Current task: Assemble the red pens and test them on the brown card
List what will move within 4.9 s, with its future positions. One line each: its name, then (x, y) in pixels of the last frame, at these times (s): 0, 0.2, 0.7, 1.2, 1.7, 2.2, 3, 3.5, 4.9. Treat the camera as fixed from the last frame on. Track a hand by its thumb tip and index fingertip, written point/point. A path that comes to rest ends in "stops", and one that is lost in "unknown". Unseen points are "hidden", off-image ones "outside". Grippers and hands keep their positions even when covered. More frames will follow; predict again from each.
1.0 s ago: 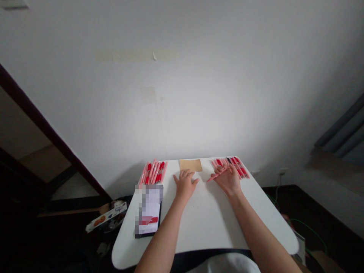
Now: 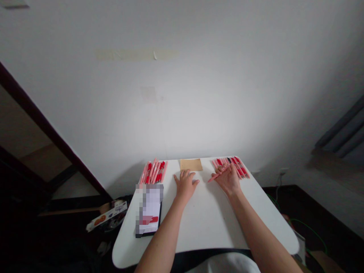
brown card: (191, 165) (191, 165) (191, 165) (191, 165) (191, 165) (196, 169) (200, 171) stops
left hand: (198, 181)/(196, 174) (197, 182)/(195, 174) (198, 182)/(196, 175) (198, 181)/(196, 175) (191, 177)/(189, 171) (190, 179)/(192, 175) (195, 180)/(194, 174) stops
right hand: (230, 162)/(226, 168) (229, 163)/(226, 168) (229, 163)/(227, 168) (231, 162)/(226, 167) (224, 163)/(222, 163) (218, 166)/(220, 167) (205, 175)/(203, 176) stops

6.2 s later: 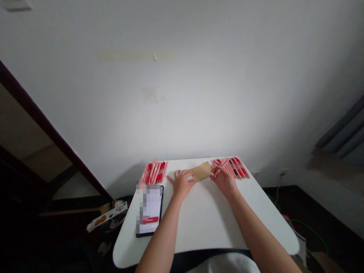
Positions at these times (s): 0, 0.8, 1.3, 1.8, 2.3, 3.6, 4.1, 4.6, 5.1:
red and pink pen: (220, 169) (219, 171) (216, 168) (212, 169) (209, 164) (239, 171) (242, 173) (248, 172) hidden
brown card: (200, 171) (200, 172) (194, 169) (190, 166) stops
left hand: (195, 181)/(194, 174) (195, 180)/(194, 174) (185, 177)/(188, 174) (183, 174)/(184, 170) (198, 174)/(198, 171) (226, 164)/(229, 162) (228, 161)/(230, 160) (229, 162)/(228, 157) (231, 164)/(231, 160)
right hand: (220, 165)/(213, 164) (228, 162)/(220, 173) (217, 167)/(213, 163) (212, 171)/(209, 165) (211, 167)/(210, 166) (236, 170)/(234, 169) (240, 172)/(238, 171) (247, 171)/(245, 170) (246, 169)/(244, 168)

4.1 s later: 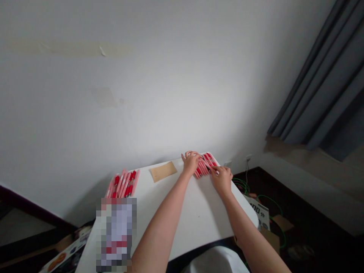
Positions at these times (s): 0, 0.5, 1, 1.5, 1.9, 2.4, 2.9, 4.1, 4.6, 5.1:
left hand: (200, 160)/(203, 158) (202, 160)/(201, 156) (204, 161)/(204, 158) (204, 161)/(204, 158) (204, 161)/(204, 157) (204, 160)/(204, 157) (202, 162)/(202, 159) (165, 177)/(165, 175) (150, 180)/(150, 177) (138, 183)/(142, 181)
right hand: (211, 168)/(211, 168) (218, 166)/(216, 166) (217, 164)/(216, 163) (216, 166)/(216, 163) (217, 166)/(215, 163) (215, 165)/(215, 163) (212, 165)/(211, 161) (175, 177)/(171, 177) (166, 177)/(161, 177) (161, 178)/(157, 178)

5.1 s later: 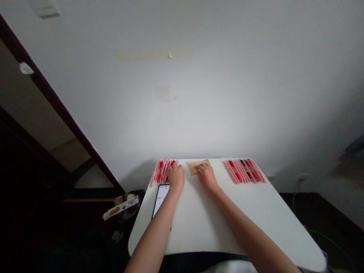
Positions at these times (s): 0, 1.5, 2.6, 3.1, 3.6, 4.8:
pink pen barrel: (175, 165) (187, 160) (208, 173) stops
left hand: (178, 169)/(180, 168) (185, 165)/(186, 163) (206, 174)/(206, 172) (202, 173)/(203, 172) stops
right hand: (198, 170)/(194, 169) (204, 169)/(200, 167) (216, 173)/(213, 172) (222, 169)/(218, 170) stops

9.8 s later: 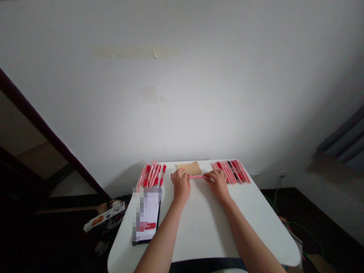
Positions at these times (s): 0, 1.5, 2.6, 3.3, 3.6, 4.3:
left hand: (188, 176)/(190, 177) (185, 176)/(184, 177) (188, 178)/(184, 177) (195, 182)/(195, 178) stops
right hand: (205, 176)/(204, 176) (213, 172)/(211, 172) (212, 173)/(211, 172) (206, 177)/(204, 176) stops

